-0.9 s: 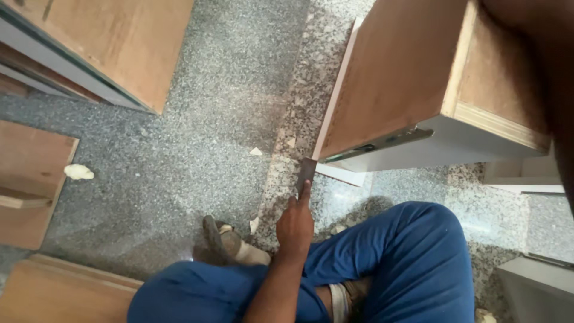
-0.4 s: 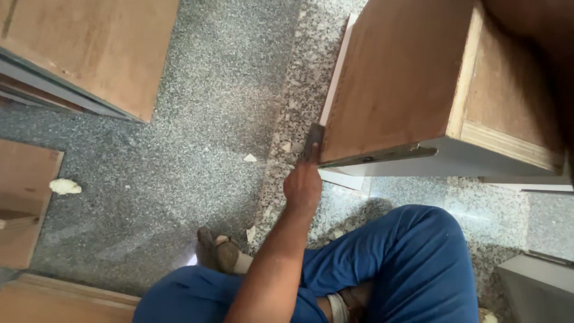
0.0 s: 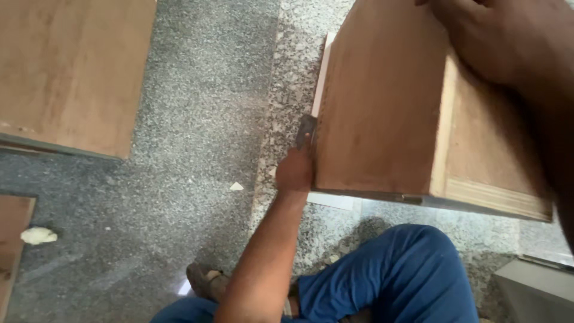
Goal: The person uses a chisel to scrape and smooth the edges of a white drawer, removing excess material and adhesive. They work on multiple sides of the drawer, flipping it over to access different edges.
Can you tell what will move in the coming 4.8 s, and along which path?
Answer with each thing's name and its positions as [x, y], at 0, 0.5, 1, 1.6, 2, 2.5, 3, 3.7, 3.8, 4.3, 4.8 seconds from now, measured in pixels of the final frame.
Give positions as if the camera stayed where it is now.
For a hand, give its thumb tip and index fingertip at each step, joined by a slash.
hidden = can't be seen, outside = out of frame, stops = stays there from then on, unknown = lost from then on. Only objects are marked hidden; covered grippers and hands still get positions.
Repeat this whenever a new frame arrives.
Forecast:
chisel with wooden handle: [301, 146] [315, 112] [319, 94] [321, 62] [318, 53] [323, 52] [287, 67] [243, 197] [255, 207] stops
left hand: [309, 153]/[309, 134] [321, 115]/[320, 100] [325, 96]/[322, 92] [329, 61]/[323, 64] [326, 51]/[318, 54] [330, 49]/[325, 56] [291, 81]/[274, 61] [268, 181]/[255, 161] [302, 183]/[292, 161] [353, 188]/[334, 155] [343, 193]/[318, 159]

